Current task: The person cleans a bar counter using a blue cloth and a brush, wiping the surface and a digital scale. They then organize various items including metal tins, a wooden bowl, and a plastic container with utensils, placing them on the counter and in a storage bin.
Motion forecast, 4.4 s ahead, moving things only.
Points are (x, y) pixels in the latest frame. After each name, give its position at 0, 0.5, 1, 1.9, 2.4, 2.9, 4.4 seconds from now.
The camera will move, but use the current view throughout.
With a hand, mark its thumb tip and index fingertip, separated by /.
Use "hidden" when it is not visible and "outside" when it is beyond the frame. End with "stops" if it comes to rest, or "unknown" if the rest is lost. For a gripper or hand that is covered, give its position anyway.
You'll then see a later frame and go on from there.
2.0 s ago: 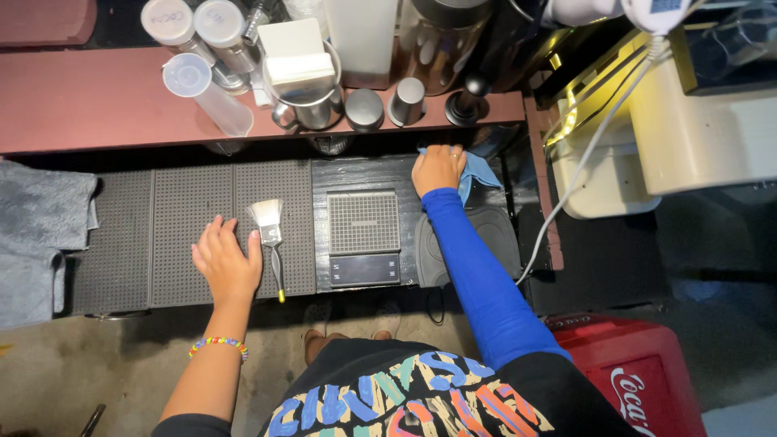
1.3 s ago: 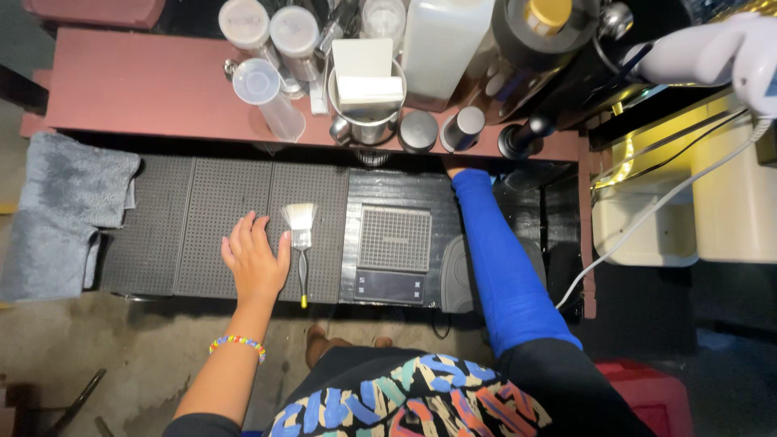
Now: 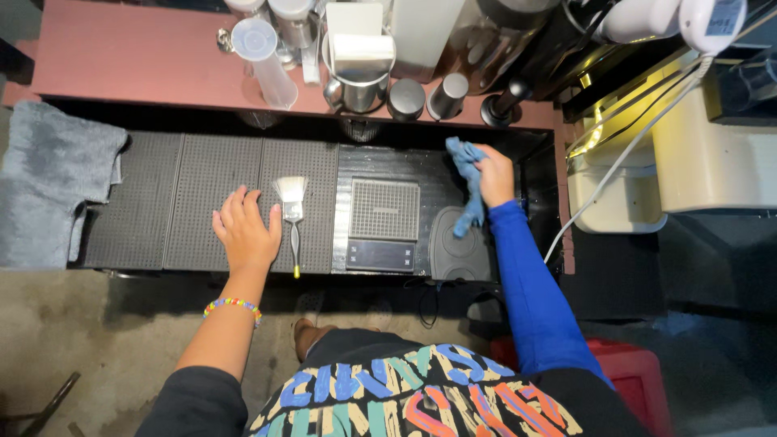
blue cloth: (467, 180) (449, 184) (494, 221) (494, 221) (494, 221) (494, 221) (374, 152)
white-bristled brush with black handle: (293, 215) (293, 215) (293, 215) (293, 215) (293, 215) (293, 215) (253, 198)
left hand: (277, 210)/(256, 193) (277, 209)/(255, 194) (326, 214)/(322, 209) (347, 205)/(342, 197) (342, 215)/(347, 218) (340, 221)/(349, 218) (251, 220)/(235, 220)
right hand: (474, 160)/(464, 151) (453, 188)/(440, 184) (436, 211)/(440, 194) (409, 210)/(412, 208) (421, 217)/(416, 227) (422, 220)/(418, 229) (374, 162)/(372, 141)

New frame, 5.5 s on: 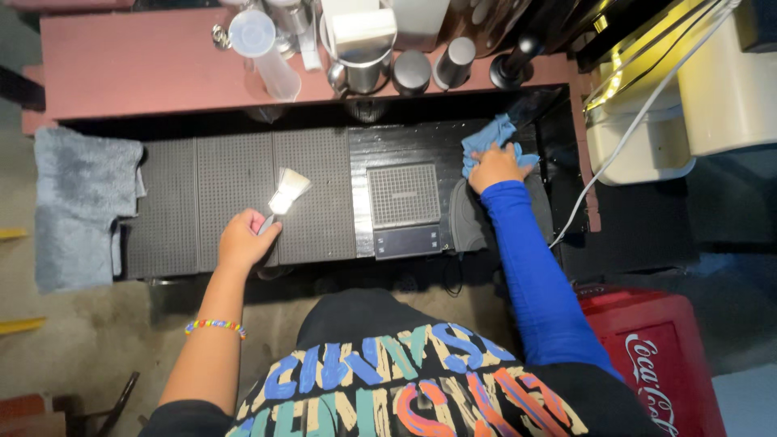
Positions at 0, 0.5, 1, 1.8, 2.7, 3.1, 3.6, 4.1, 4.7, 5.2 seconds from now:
blue cloth: (493, 143) (513, 140) (451, 132) (426, 130) (266, 201) stops
white-bristled brush with black handle: (280, 203) (276, 203) (281, 208) (272, 202) (168, 183) stops
ribbed glass cup: (367, 109) (367, 109) (367, 109) (367, 109) (367, 109) (367, 109) (367, 109) (367, 109) (354, 118) hidden
left hand: (277, 224)/(256, 227) (275, 227)/(256, 230) (280, 231)/(259, 232) (264, 228)/(251, 226) (247, 233)/(210, 199) (245, 226)/(203, 196) (246, 223)/(207, 195) (251, 222)/(212, 195) stops
right hand: (477, 163)/(479, 150) (498, 149)/(514, 132) (441, 128)/(447, 119) (422, 149)/(422, 131) (401, 125)/(418, 108) (404, 93)/(410, 91) (446, 119)/(455, 105) (465, 110)/(470, 116) (340, 114)/(353, 102) (406, 105)/(417, 88)

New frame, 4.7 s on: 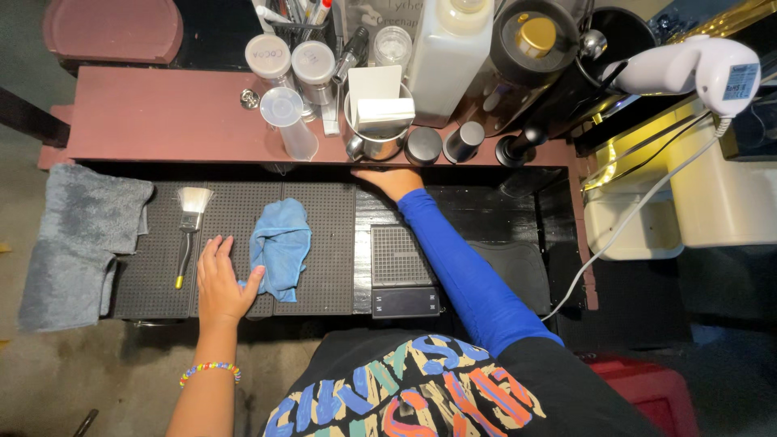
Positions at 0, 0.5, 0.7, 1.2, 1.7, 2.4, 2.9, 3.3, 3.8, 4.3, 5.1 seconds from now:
blue cloth: (280, 248) (280, 248) (280, 248) (280, 248) (276, 248) (383, 195) hidden hidden hidden hidden (327, 185)
glass clip-top jar: (280, 169) (280, 169) (280, 169) (280, 169) (280, 169) (280, 169) (282, 171) (282, 172) (185, 250) (54, 317) (33, 409)
left hand: (263, 267)/(228, 239) (263, 270)/(228, 242) (263, 269)/(228, 241) (264, 269)/(227, 242) (261, 270)/(226, 243) (246, 258)/(218, 239) (301, 163)/(266, 145) (295, 186)/(259, 143) (174, 285)/(177, 243) (48, 358)/(39, 308) outside/(30, 405)
right hand: (360, 173)/(372, 163) (419, 169)/(430, 154) (442, 167)/(456, 148) (448, 159)/(472, 148) (290, 291)/(277, 251) (382, 198)/(398, 171) (358, 165)/(372, 164) (359, 163)/(372, 159) (338, 160)/(347, 152) (274, 154)/(280, 142) (281, 162)/(289, 145)

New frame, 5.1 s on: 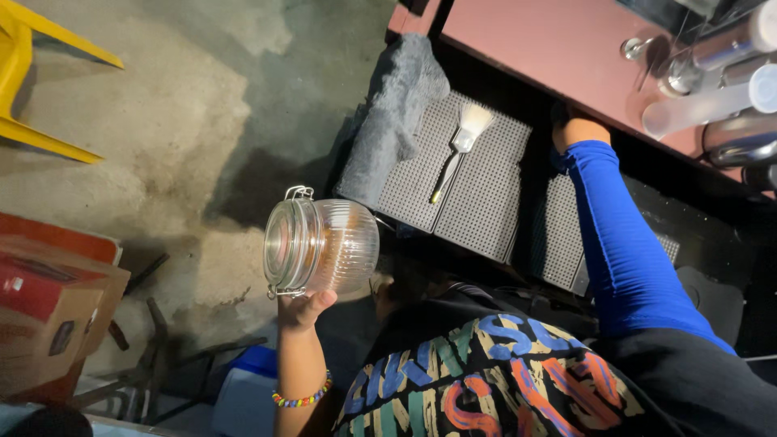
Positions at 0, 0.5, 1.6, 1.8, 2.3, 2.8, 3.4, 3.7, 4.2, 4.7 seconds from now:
blue cloth: (560, 152) (518, 145) (594, 190) (608, 200) (691, 284) (717, 297) (672, 233) (590, 190) (568, 130) (540, 44)
white-bristled brush with black handle: (463, 142) (463, 142) (463, 142) (463, 142) (463, 142) (463, 142) (463, 142) (463, 142) (465, 79) (334, 33)
glass clip-top jar: (323, 249) (331, 249) (542, 188) (600, 185) (639, 157) hidden hidden hidden hidden hidden
left hand: (326, 292)/(313, 243) (330, 293)/(319, 246) (552, 226)/(543, 165) (610, 219)/(607, 157) (659, 175)/(642, 154) (656, 161)/(652, 139) (593, 161)/(603, 124) (481, 156)/(462, 148) (448, 137)/(436, 144) (321, 106)/(321, 127)
right hand: (557, 113)/(566, 99) (502, 98)/(492, 79) (631, 181)/(631, 183) (655, 193)/(648, 192) (744, 294)/(732, 282) (772, 308)/(771, 305) (747, 230)/(743, 218) (645, 184)/(644, 173) (630, 107)/(633, 93) (560, 5)/outside

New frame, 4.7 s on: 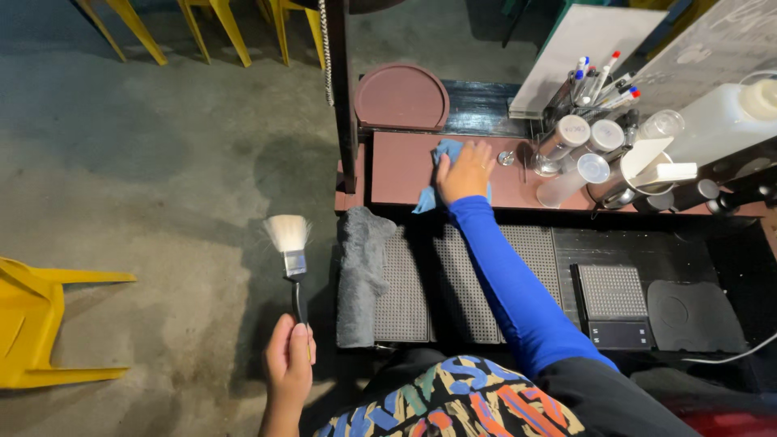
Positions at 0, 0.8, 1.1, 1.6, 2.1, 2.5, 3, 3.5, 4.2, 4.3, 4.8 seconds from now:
blue cloth: (447, 172) (466, 172) (469, 126) (465, 85) (464, 141) (410, 148) (485, 151) (475, 197) (766, 358) outside outside
white-bristled brush with black handle: (295, 265) (321, 230) (314, 218) (284, 228) (319, 207) (344, 203) (381, 194) (410, 199) (707, 256) (769, 281) outside
left hand: (304, 323)/(310, 337) (319, 286)/(327, 299) (315, 282)/(324, 294) (287, 289)/(295, 301) (315, 272)/(326, 283) (334, 268)/(344, 280) (363, 260)/(370, 272) (389, 267)/(394, 277) (670, 316)/(660, 324) (727, 334)/(718, 341) (773, 306)/(759, 313)
right hand: (441, 155)/(468, 135) (447, 187)/(454, 158) (455, 128)/(462, 101) (469, 77)/(468, 60) (464, 155)/(471, 126) (397, 179)/(395, 153) (479, 180)/(476, 160) (481, 226)/(473, 216) outside outside outside

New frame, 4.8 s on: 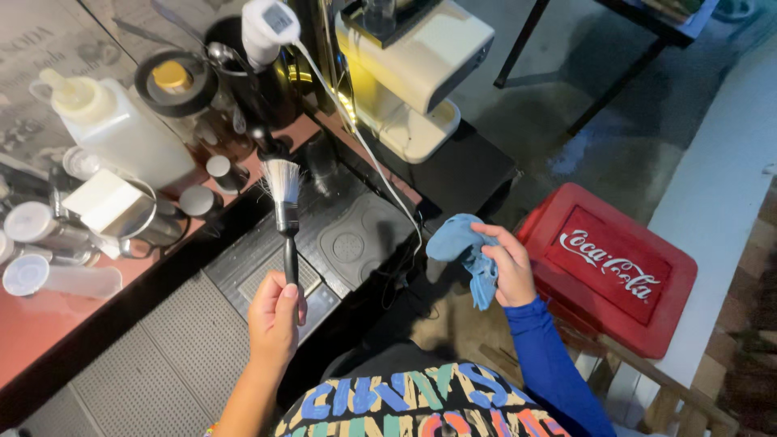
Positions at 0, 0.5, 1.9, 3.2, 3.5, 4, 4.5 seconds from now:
blue cloth: (465, 250) (459, 160) (493, 89) (333, 214) (271, 211) (272, 219) (140, 405)
white-bristled brush with black handle: (287, 218) (253, 189) (305, 209) (207, 326) (141, 375) outside outside
left hand: (291, 283)/(295, 293) (279, 259)/(276, 263) (369, 247)/(364, 250) (283, 348)/(281, 352) (223, 395)/(223, 395) outside outside
right hand: (485, 248)/(474, 224) (489, 169)/(476, 144) (494, 94)/(502, 32) (366, 205)/(341, 196) (288, 226)/(275, 193) (301, 212)/(283, 215) (167, 345)/(155, 359)

